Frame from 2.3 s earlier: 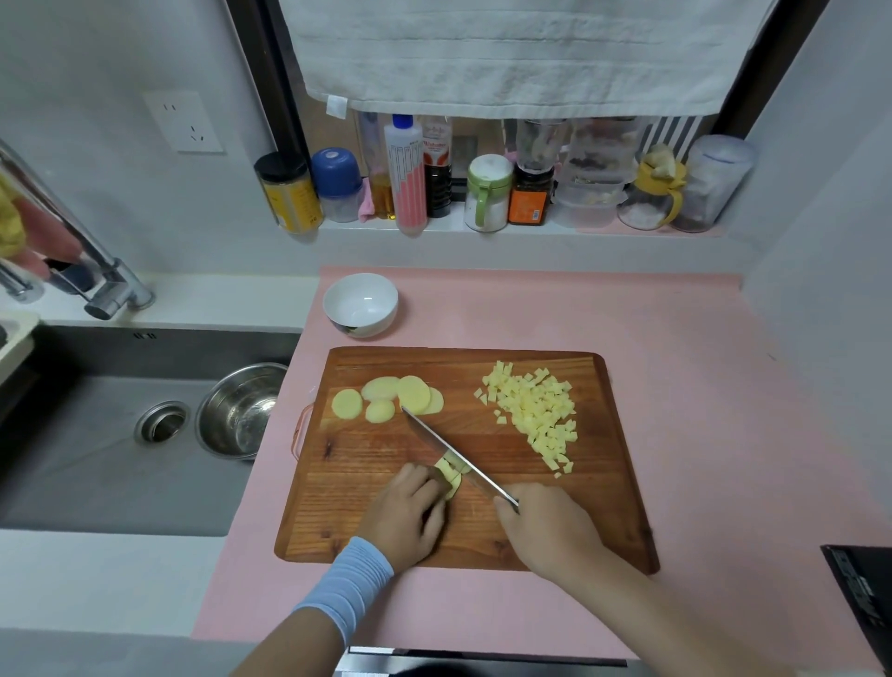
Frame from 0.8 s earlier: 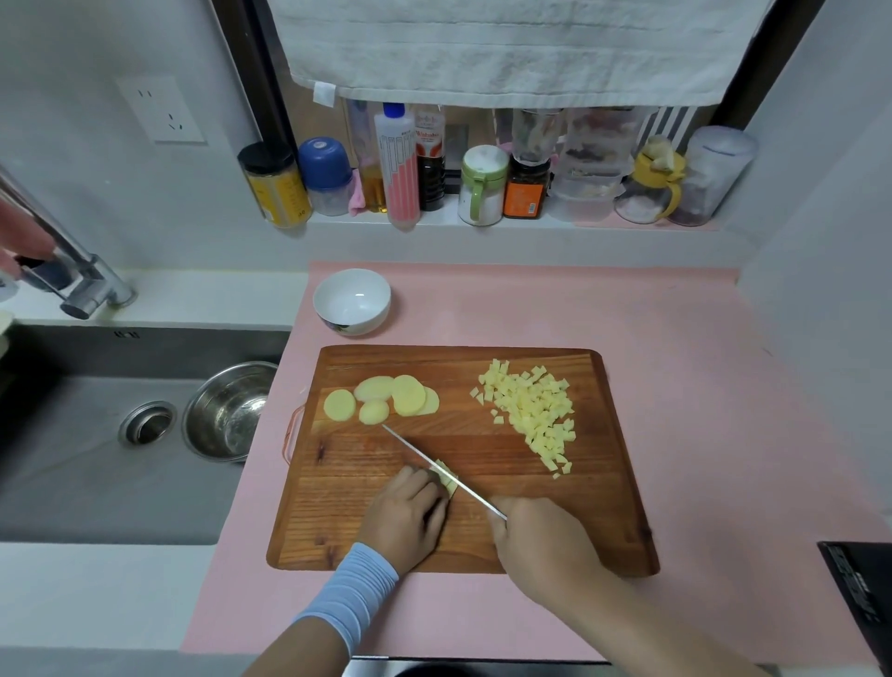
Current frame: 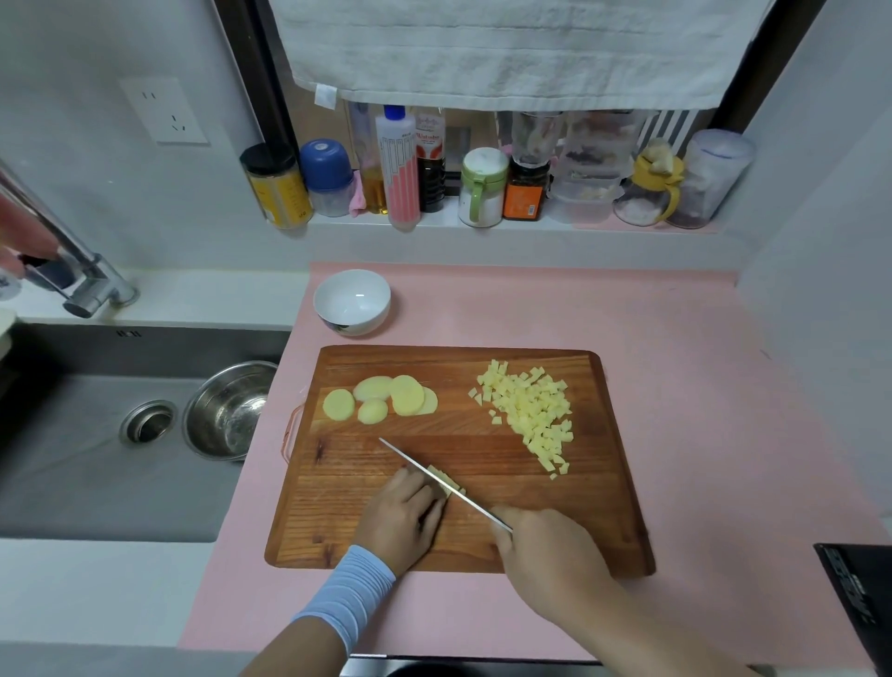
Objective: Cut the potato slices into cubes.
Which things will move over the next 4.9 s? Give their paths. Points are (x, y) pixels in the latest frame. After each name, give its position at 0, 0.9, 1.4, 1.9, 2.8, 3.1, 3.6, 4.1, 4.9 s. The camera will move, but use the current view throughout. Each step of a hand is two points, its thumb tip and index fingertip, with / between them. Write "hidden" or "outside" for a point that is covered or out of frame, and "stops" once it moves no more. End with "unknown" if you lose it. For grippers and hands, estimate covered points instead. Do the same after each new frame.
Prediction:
steel cleaver knife: (463, 497) (443, 484) (434, 474) (433, 477) (426, 472) (425, 475) (435, 495) (428, 484) (490, 430)
bunch of potato strips: (446, 480) (437, 486) (434, 491) (432, 488) (426, 491) (426, 495) (424, 489) (414, 495) hidden
left hand: (441, 497)/(444, 495) (435, 498)/(433, 504) (434, 502)/(433, 505) (431, 503)/(429, 507) (424, 507)/(422, 508) (423, 506)/(423, 510) (422, 508)/(424, 509) (405, 508)/(404, 506) (471, 462)/(476, 447)
right hand: (495, 519)/(495, 532) (474, 506)/(483, 532) (466, 502)/(480, 532) (460, 499)/(473, 525) (452, 498)/(463, 525) (452, 495)/(463, 520) (466, 521)/(480, 551) (458, 508)/(473, 540) (515, 452)/(527, 486)

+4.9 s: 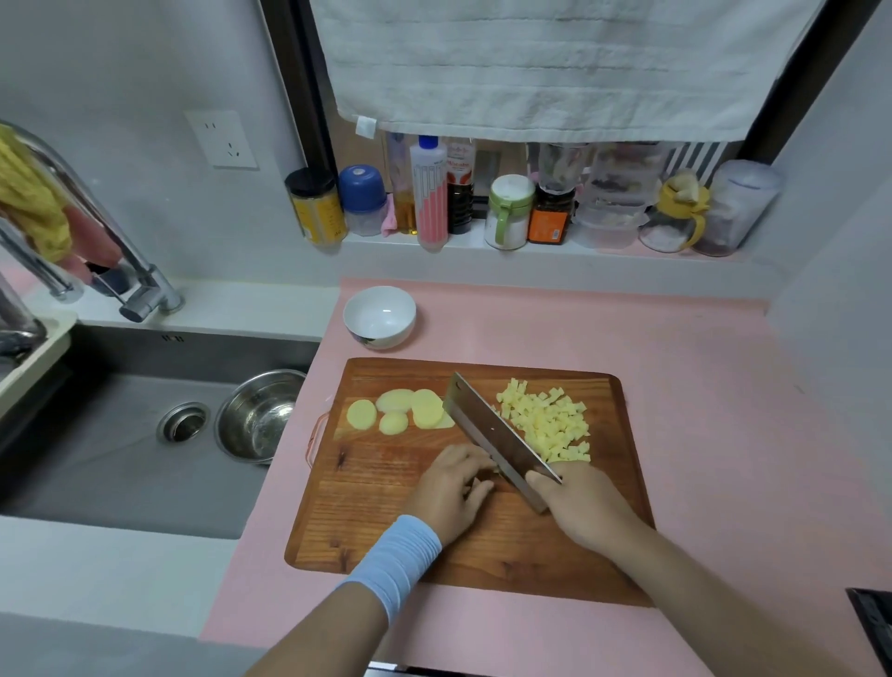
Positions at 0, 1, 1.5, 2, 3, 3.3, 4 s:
steel cleaver knife: (507, 445) (538, 487) (537, 486) (535, 464) (544, 448) (520, 436) (493, 448)
bunch of potato strips: hidden (524, 461) (514, 461) (504, 461) hidden hidden hidden
stack of potato slices: (426, 408) (426, 408) (426, 408) (426, 408) (427, 408) (430, 407) (456, 485)
left hand: (487, 477)/(492, 461) (487, 439)/(516, 449) (500, 452)/(543, 466) (417, 450)/(427, 444) (417, 436)/(420, 412) (438, 419)/(429, 381) (476, 514)/(449, 468)
right hand: (532, 468)/(542, 503) (553, 490)/(545, 485) (542, 480)/(528, 458) (550, 470)/(542, 472) (567, 477)/(564, 499) (541, 465)/(541, 492) (515, 467)/(509, 484)

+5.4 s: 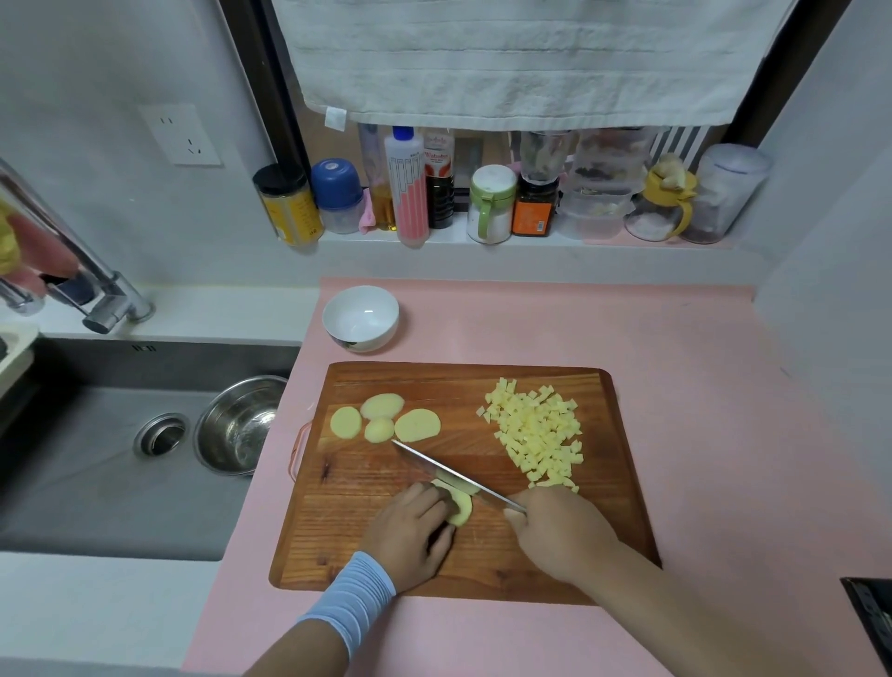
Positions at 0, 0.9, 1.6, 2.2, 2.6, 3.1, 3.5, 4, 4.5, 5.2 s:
steel cleaver knife: (475, 486) (455, 495) (459, 506) (440, 489) (434, 495) (466, 513) (436, 487) (439, 499) (447, 507) (452, 458)
stack of potato slices: (456, 501) (455, 504) (455, 507) (453, 509) (449, 511) (453, 517) (452, 516) (452, 521) (451, 522) hidden
left hand: (451, 528)/(449, 518) (452, 527)/(452, 517) (451, 523)/(449, 520) (449, 521)/(447, 520) (444, 521)/(441, 530) (448, 521)/(448, 524) (446, 519)/(451, 519) (447, 519)/(446, 522) (448, 518)/(449, 520) (394, 484)/(405, 476)
right hand: (508, 503)/(523, 531) (490, 508)/(501, 533) (493, 522)/(505, 545) (475, 511)/(492, 538) (467, 514)/(485, 545) (500, 536)/(527, 570) (468, 513)/(480, 533) (469, 517)/(492, 546) (484, 527)/(509, 556) (484, 481)/(508, 512)

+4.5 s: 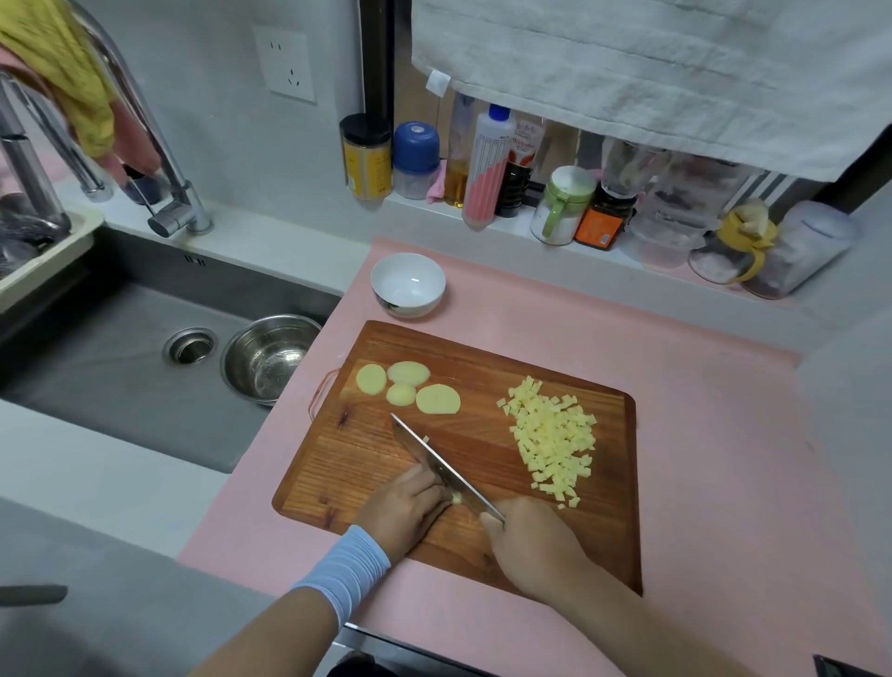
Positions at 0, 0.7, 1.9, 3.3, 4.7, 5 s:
steel cleaver knife: (456, 482) (474, 437) (507, 459) (539, 421) (492, 471) (565, 470)
stack of potato slices: (454, 497) hidden (505, 445) (456, 473) (452, 488) (452, 488)
left hand: (450, 493)/(450, 495) (407, 448)/(419, 443) (411, 367)/(428, 365) (451, 475)/(459, 452) (440, 433)/(445, 433) (446, 451)/(449, 452)
right hand: (486, 510)/(505, 542) (499, 467)/(516, 501) (535, 470)/(525, 443) (562, 442)/(552, 430) (541, 513)/(524, 476) (558, 468)/(548, 453)

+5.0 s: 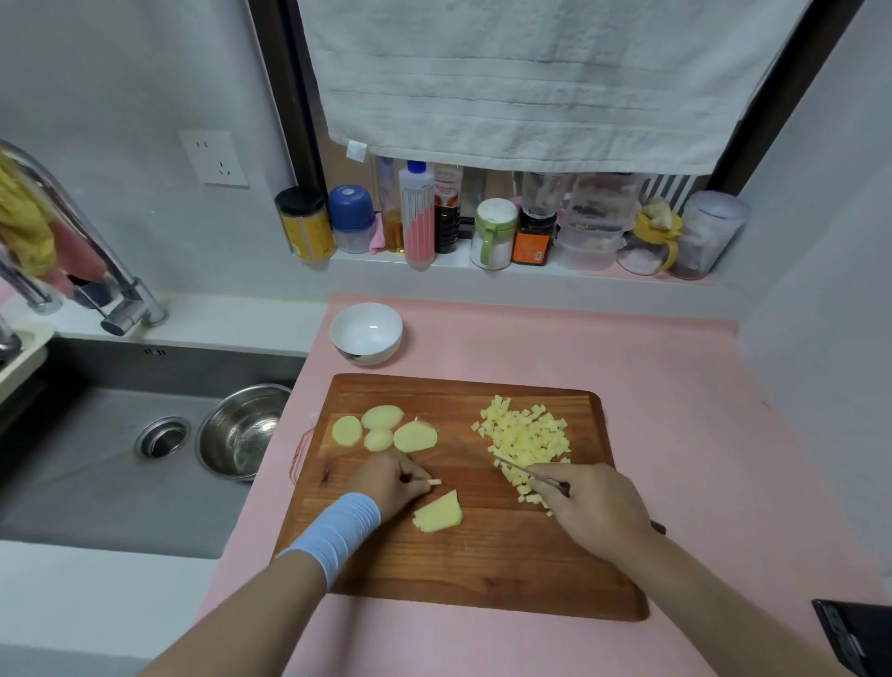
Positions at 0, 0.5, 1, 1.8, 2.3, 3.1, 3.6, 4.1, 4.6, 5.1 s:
steel cleaver knife: (541, 477) (494, 490) (486, 498) (476, 506) (466, 496) (460, 505) (452, 498) (458, 509) (461, 498) (465, 490)
stack of potato slices: (438, 512) (448, 504) (459, 498) (457, 502) (453, 500) (448, 510) (445, 509) (444, 512) (447, 510) (451, 506)
left hand: (430, 485)/(433, 485) (459, 513)/(439, 484) (455, 523)/(449, 523) (456, 516)/(450, 523) (452, 523)/(444, 528) (449, 522)/(444, 527) (443, 528)/(439, 534) (443, 527)/(443, 531) (433, 507)/(433, 501) (431, 508)/(432, 508)
right hand: (533, 476)/(523, 465) (518, 514)/(526, 543) (513, 522)/(516, 551) (503, 531)/(501, 554) (490, 523)/(490, 546) (486, 529)/(490, 556) (478, 524)/(478, 545) (486, 532)/(494, 561) (488, 520)/(491, 546) (490, 516)/(488, 539)

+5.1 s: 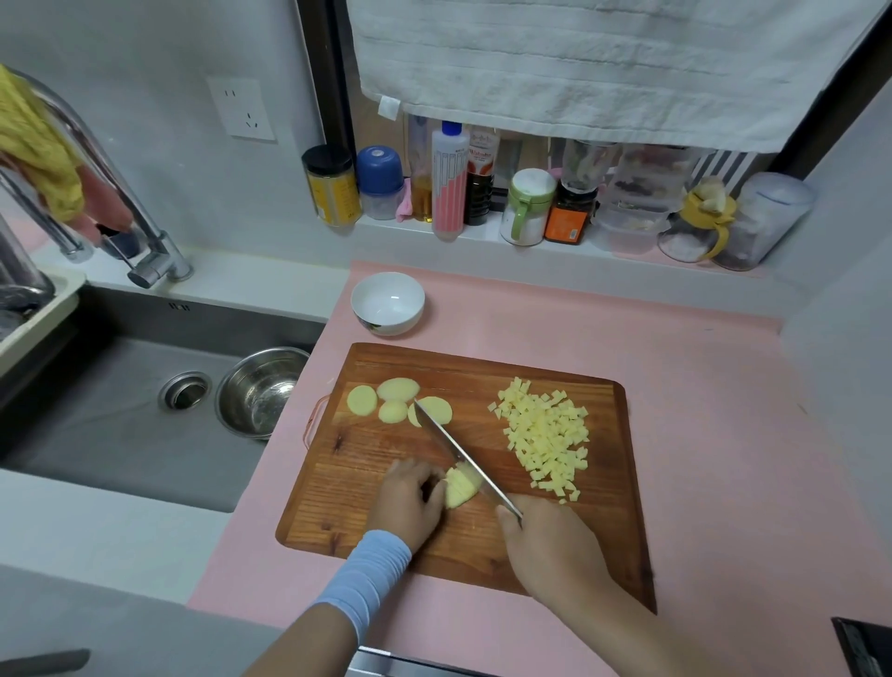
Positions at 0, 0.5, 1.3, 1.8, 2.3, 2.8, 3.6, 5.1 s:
steel cleaver knife: (477, 470) (458, 493) (455, 483) (449, 482) (453, 495) (446, 493) (494, 439) (464, 514)
left hand: (440, 484)/(442, 483) (447, 508)/(447, 510) (447, 503)/(448, 504) (441, 504)/(438, 507) (441, 505)/(438, 507) (441, 506)/(437, 511) (403, 457)/(418, 442) (365, 441)/(370, 438)
right hand: (501, 499)/(497, 522) (485, 517)/(487, 540) (478, 510)/(478, 532) (477, 505)/(486, 532) (482, 521)/(484, 542) (474, 521)/(482, 545) (524, 461)/(521, 479) (492, 536)/(510, 573)

